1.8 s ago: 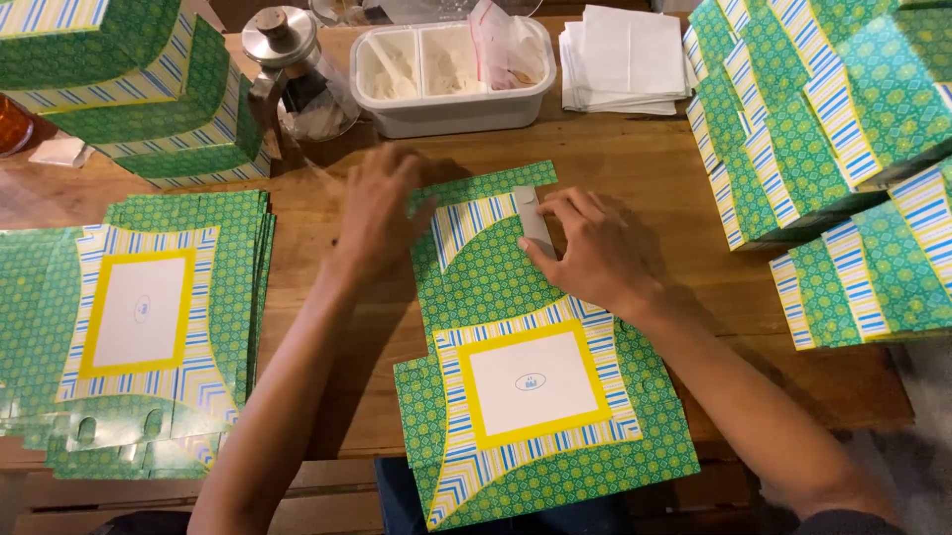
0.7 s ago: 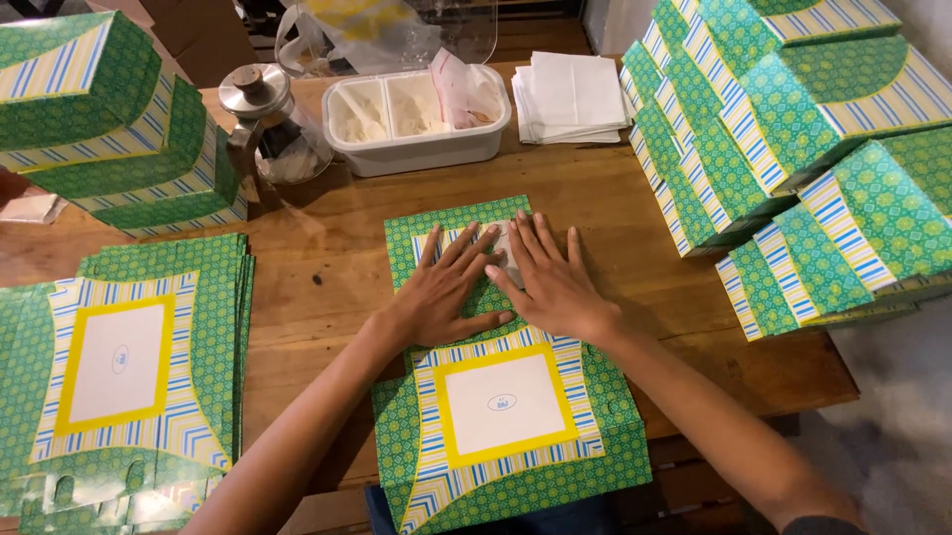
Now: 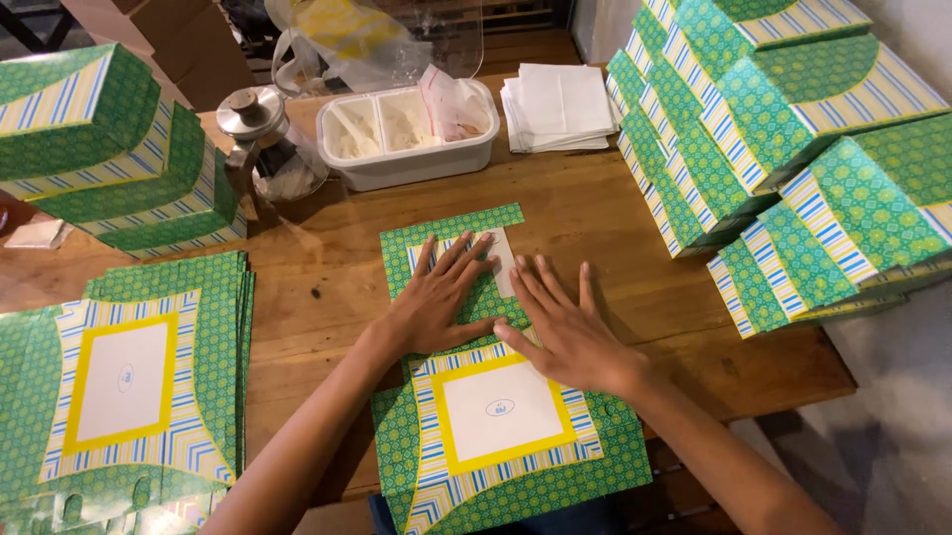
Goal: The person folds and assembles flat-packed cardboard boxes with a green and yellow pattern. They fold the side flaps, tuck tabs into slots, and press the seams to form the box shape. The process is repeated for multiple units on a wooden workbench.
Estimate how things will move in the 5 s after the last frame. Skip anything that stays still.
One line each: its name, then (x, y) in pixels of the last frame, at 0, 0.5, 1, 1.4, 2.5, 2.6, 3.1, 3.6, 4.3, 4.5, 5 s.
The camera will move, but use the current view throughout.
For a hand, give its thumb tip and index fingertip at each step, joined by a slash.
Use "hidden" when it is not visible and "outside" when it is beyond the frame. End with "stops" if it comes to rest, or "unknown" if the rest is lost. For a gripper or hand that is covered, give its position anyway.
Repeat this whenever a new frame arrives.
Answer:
left hand: (504, 324)/(496, 266) (504, 323)/(496, 267) (505, 325)/(497, 253) (505, 324)/(498, 265) (506, 325)/(494, 263) (507, 324)/(494, 264) (505, 325)/(495, 267) (471, 291)/(455, 214) (424, 270)/(398, 227) (413, 258)/(393, 225) (400, 259)/(381, 218)
right hand: (496, 331)/(510, 274) (497, 307)/(506, 261) (481, 256)/(493, 224) (499, 307)/(501, 260) (484, 268)/(491, 225) (486, 266)/(492, 224) (500, 324)/(506, 270) (468, 242)/(475, 217) (465, 257)/(470, 219) (470, 253)/(475, 217) (476, 253)/(456, 233)

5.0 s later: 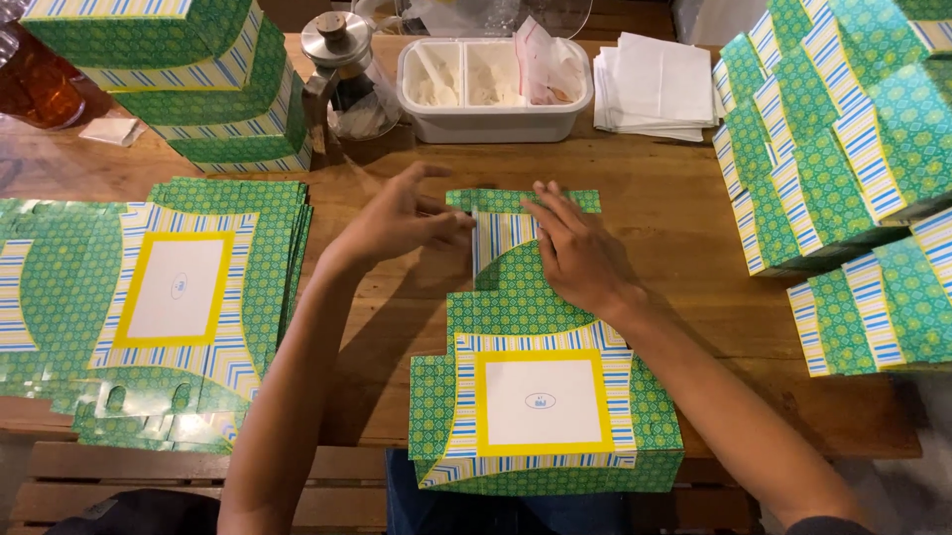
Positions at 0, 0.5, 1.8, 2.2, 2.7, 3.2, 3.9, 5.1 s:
left hand: (465, 221)/(450, 175) (481, 272)/(488, 213) (480, 294)/(473, 187) (489, 262)/(474, 173) (477, 216)/(467, 170) (479, 242)/(473, 178) (482, 263)/(481, 187) (485, 267)/(491, 195)
right hand: (542, 230)/(523, 205) (490, 276)/(487, 225) stops

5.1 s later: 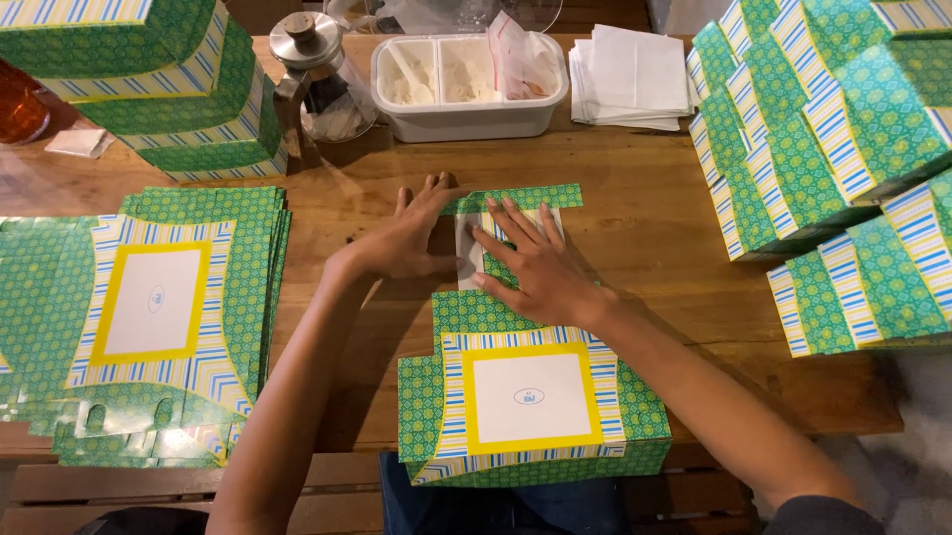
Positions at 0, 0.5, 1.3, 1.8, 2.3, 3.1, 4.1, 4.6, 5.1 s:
green and yellow patterned flat cardboard box blank: (518, 322) (518, 321) (520, 322) (533, 327) (536, 271) (561, 261) (529, 304) (521, 310) (514, 310)
left hand: (467, 265)/(470, 192) (465, 259)/(471, 189) (458, 255)/(439, 194) (478, 249)/(465, 242) (446, 166)/(453, 156) (570, 351)/(596, 337) (563, 271)/(543, 227) (566, 312)/(546, 226) (559, 323)/(547, 222)
right hand: (474, 276)/(467, 230) (474, 276)/(466, 229) (582, 242)/(588, 199) (599, 220)/(601, 206) (646, 146)/(652, 138) (639, 192)/(605, 205) (595, 247)/(586, 256) (561, 286)/(549, 282) (571, 280)/(570, 197)

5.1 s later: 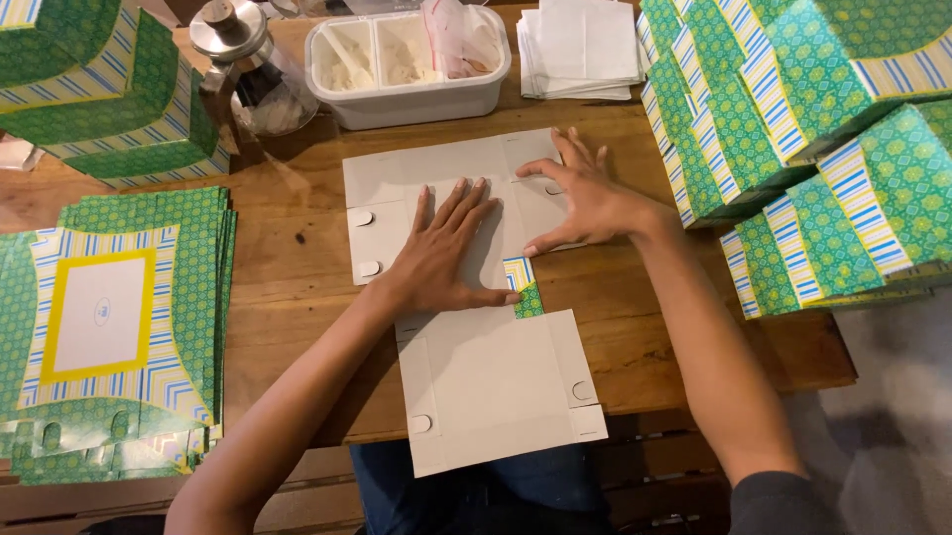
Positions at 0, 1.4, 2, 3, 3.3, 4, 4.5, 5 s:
right hand: (523, 260)/(519, 175) (526, 280)/(521, 162) (522, 257)/(518, 162) (524, 314)/(501, 181) (522, 318)/(499, 185) (524, 266)/(507, 186) (522, 319)/(501, 189) (523, 267)/(506, 196)

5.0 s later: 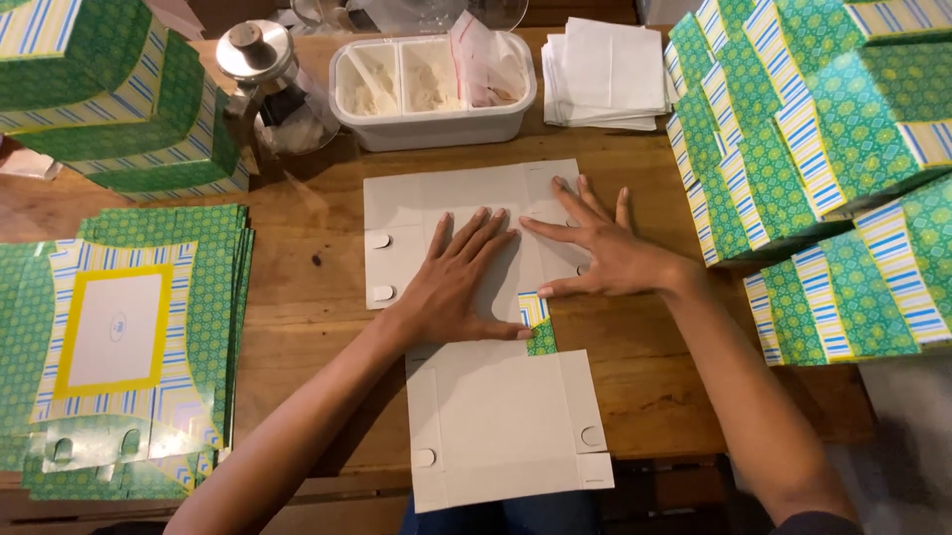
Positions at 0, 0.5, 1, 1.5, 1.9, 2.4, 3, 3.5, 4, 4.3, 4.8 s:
green and yellow patterned flat cardboard box blank: (482, 328) (488, 328) (511, 303) (516, 297) (518, 295) (522, 293) stops
left hand: (528, 338)/(515, 235) (509, 274)/(505, 220) (439, 291)/(432, 242) (428, 320)/(426, 245) (432, 317)/(424, 294) (440, 285)/(433, 274) (470, 294)/(476, 271) (473, 281)/(480, 237) (471, 326)/(480, 235) (474, 331)/(484, 233) (470, 285)/(481, 228)
right hand: (539, 303)/(525, 227) (510, 348)/(503, 226) (509, 280)/(519, 212) (512, 268)/(518, 204) (514, 268)/(518, 205) (514, 269)/(509, 215) (493, 288)/(490, 225) stops

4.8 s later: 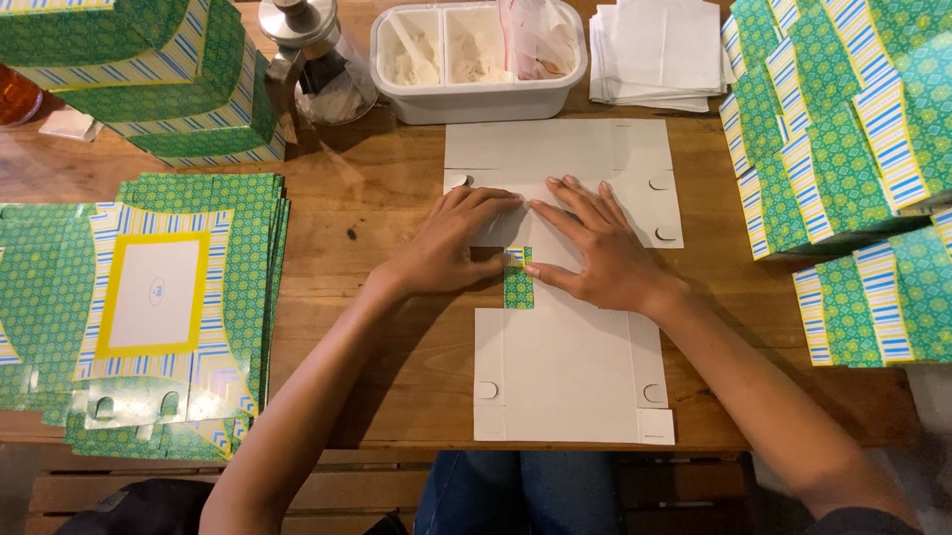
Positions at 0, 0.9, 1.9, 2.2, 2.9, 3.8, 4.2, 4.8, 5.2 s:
green and yellow patterned flat cardboard box blank: (565, 278) (567, 279) (567, 279) (567, 278) (566, 279) (576, 284) (605, 287) (590, 303) (560, 297)
left hand: (506, 265)/(519, 207) (509, 302)/(532, 223) (504, 251)/(529, 220) (505, 257)/(529, 219) (508, 281)/(526, 219) (435, 150)/(434, 117) (307, 117)/(351, 117) (341, 126)/(425, 157) (385, 142)/(476, 209)
right hand: (531, 271)/(530, 207) (531, 270)/(532, 210) (532, 270)/(532, 208) (531, 270)/(533, 208) (530, 268)/(531, 239) (530, 289)/(517, 247) (701, 299)/(695, 234) (677, 277)/(666, 263) (657, 288)/(667, 260)

